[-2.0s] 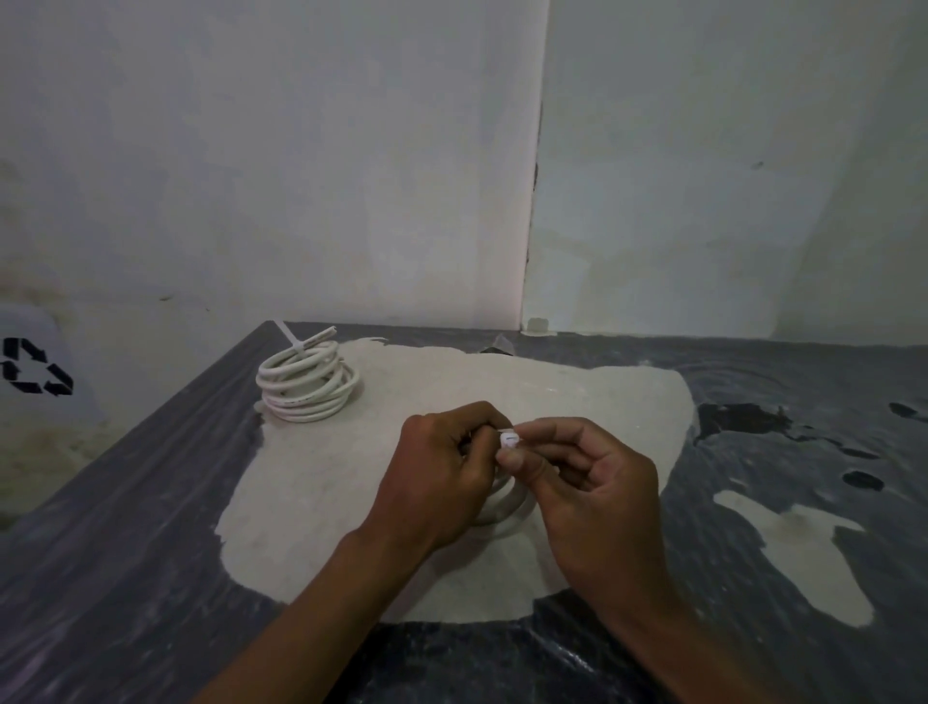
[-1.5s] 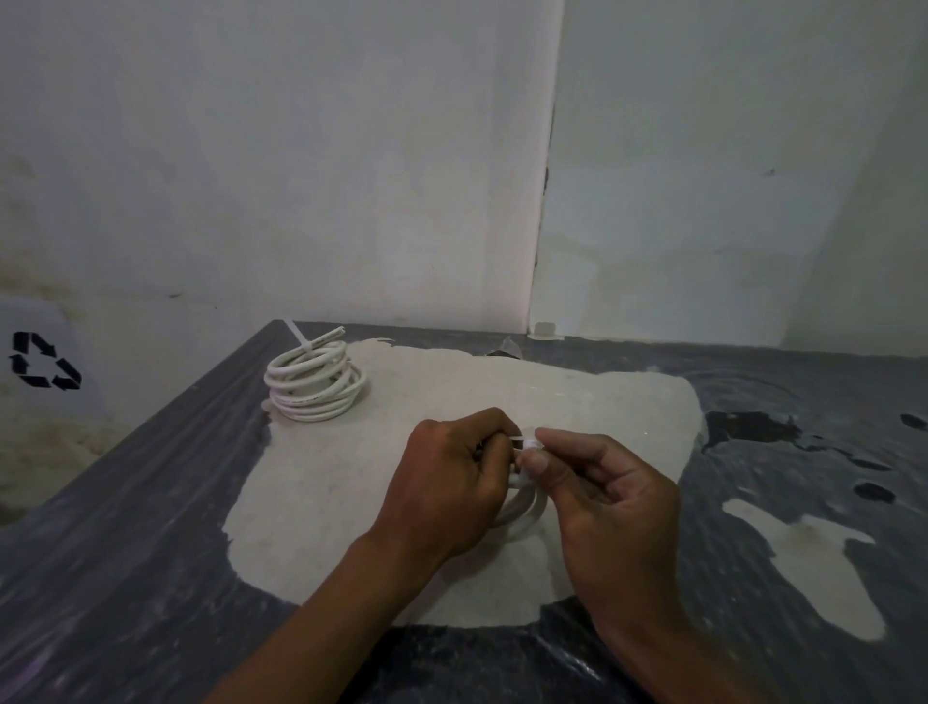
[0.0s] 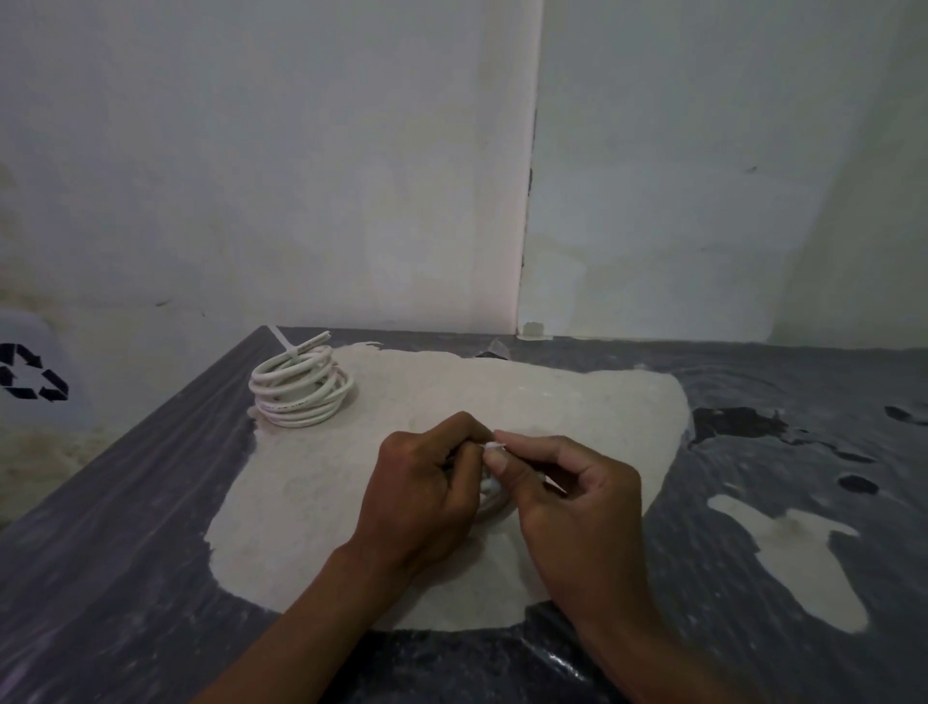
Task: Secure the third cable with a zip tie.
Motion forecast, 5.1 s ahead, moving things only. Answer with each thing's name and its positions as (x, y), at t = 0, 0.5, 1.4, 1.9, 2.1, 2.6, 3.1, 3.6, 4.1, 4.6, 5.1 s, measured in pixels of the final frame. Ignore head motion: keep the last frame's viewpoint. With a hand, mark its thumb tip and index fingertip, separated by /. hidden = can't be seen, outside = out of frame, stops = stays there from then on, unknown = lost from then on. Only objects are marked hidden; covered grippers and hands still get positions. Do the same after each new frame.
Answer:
coiled white cable: (489, 495) (488, 489) (494, 498) (492, 486) (484, 488) (448, 482) (450, 483) (450, 488) (467, 497) (491, 511) (503, 510)
white zip tie: (492, 447) (487, 441) (493, 446) (505, 448) (496, 454) (454, 437) (455, 441) (461, 442) (474, 447) (493, 452) (491, 445)
left hand: (478, 432)/(495, 446) (472, 419)/(494, 444) (477, 426)/(494, 452) (467, 414)/(504, 409) (446, 414)/(482, 419) (411, 417)/(440, 432) (413, 402)/(428, 414) (426, 429)/(438, 456) (429, 416)/(462, 427) (458, 425)/(504, 461) (468, 431)/(505, 465)
right hand: (490, 459)/(494, 437) (499, 431)/(499, 427) (497, 441)/(497, 433) (522, 425)/(518, 430) (509, 436)/(507, 443) (459, 414)/(459, 428) (461, 404)/(458, 421) (464, 408)/(460, 420) (478, 406)/(472, 416) (492, 405)/(491, 416) (490, 399)/(489, 407)

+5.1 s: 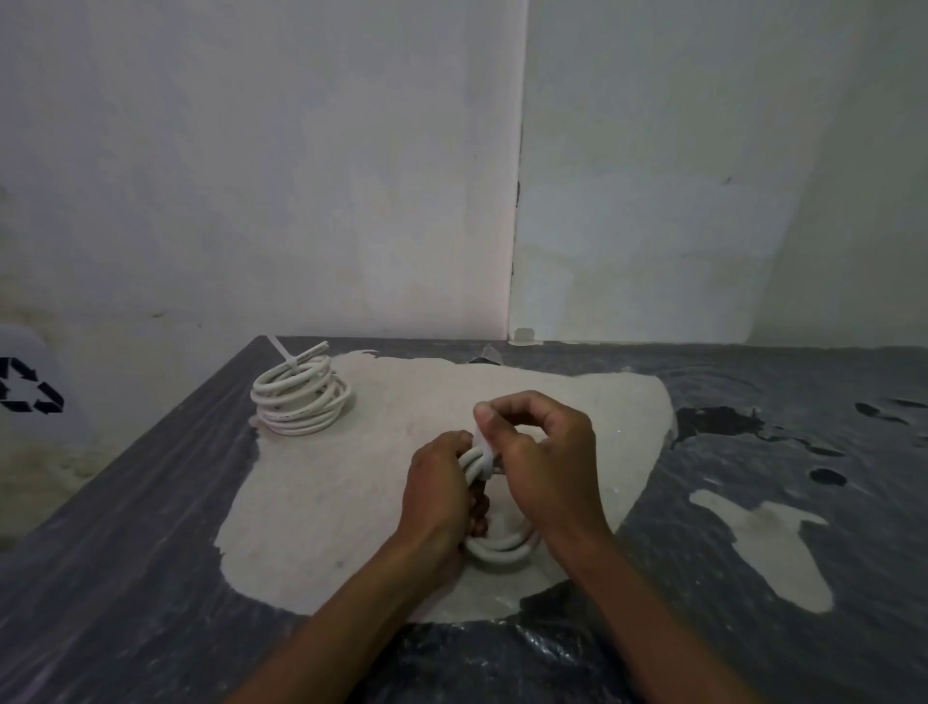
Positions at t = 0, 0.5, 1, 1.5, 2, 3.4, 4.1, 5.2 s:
coiled white cable: (494, 508) (477, 501) (497, 510) (474, 493) (468, 496) (483, 491) (464, 495) (458, 513)
white zip tie: (483, 447) (466, 449) (487, 439) (451, 447) (452, 443) (504, 445) (490, 451) (454, 455)
left hand: (461, 435)/(496, 465) (447, 429)/(475, 450) (465, 423)/(477, 458) (425, 427)/(450, 450) (420, 422)/(449, 455) (470, 415)/(487, 451) (463, 425)/(469, 434) (450, 417)/(465, 458)
right hand: (481, 405)/(480, 412) (475, 426)/(474, 426) (485, 395)/(484, 395) (493, 418)/(468, 463) (459, 462)/(455, 404) (480, 449)/(492, 445) (467, 457)/(470, 432) (464, 454)/(458, 447)

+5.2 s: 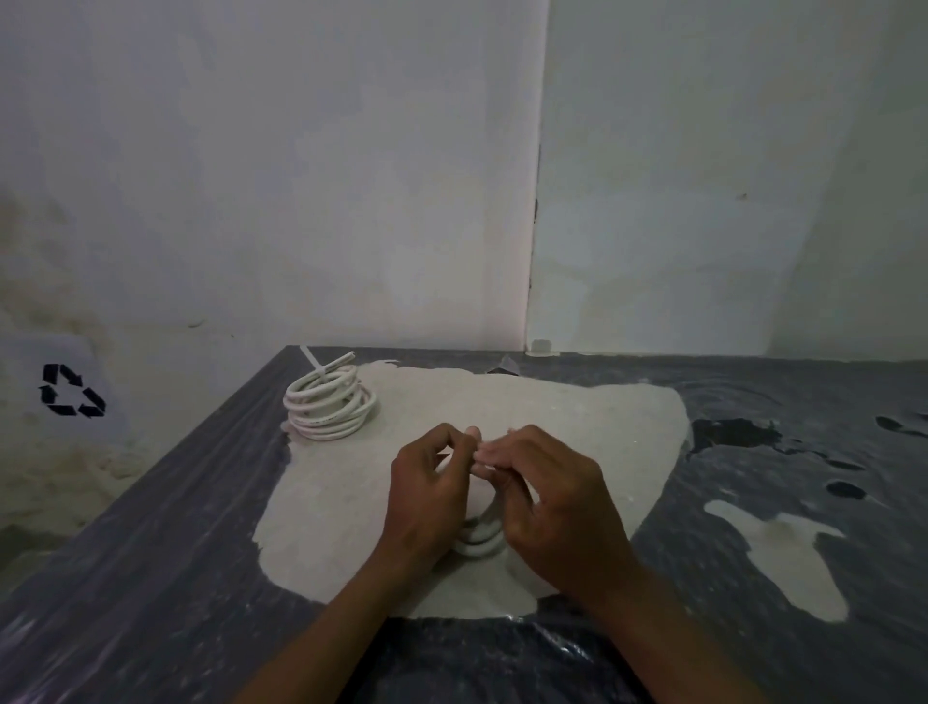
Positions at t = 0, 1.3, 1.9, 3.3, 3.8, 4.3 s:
coiled white cable: (480, 515) (520, 511) (524, 452) (396, 350) (332, 339) (323, 325)
white zip tie: (477, 460) (526, 444) (513, 379) (394, 307) (324, 304) (321, 282)
left hand: (473, 424)/(487, 463) (506, 436)/(517, 472) (514, 441)/(520, 421) (337, 378)/(285, 337) (351, 382)/(327, 350) (354, 374)/(330, 342)
right hand: (486, 459)/(481, 453) (532, 394)/(526, 410) (556, 402)/(527, 412) (364, 386)/(400, 331) (306, 365)/(337, 323) (297, 350)/(331, 307)

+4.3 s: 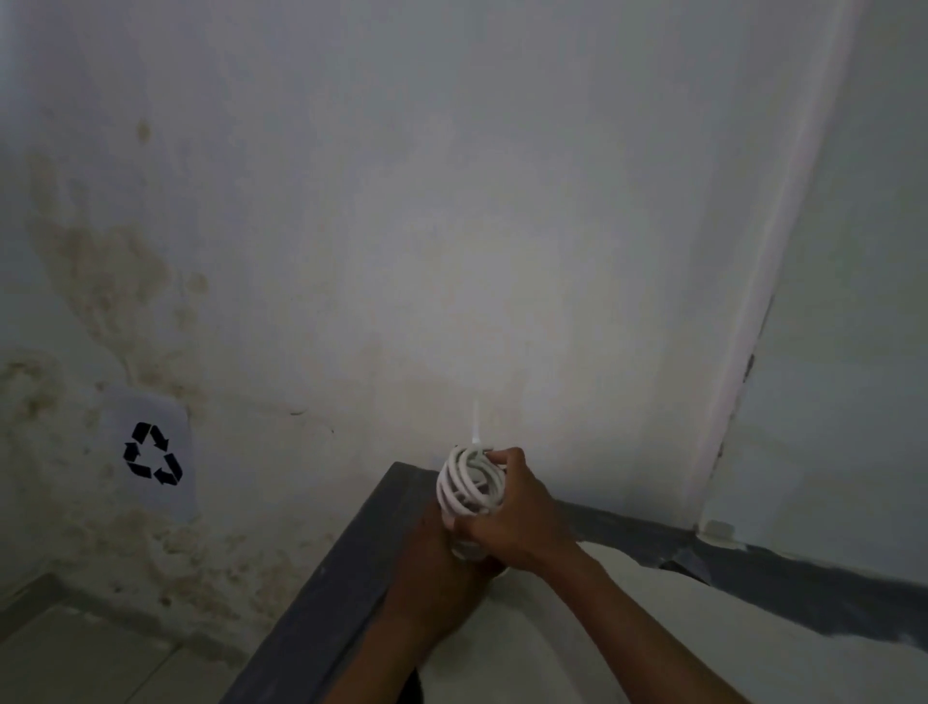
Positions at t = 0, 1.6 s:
coiled white cable: (471, 483) (477, 501)
white zip tie: (476, 427) (461, 462)
left hand: (498, 557)/(470, 502) (489, 547)/(454, 466)
right hand: (439, 518)/(479, 456) (473, 514)/(467, 482)

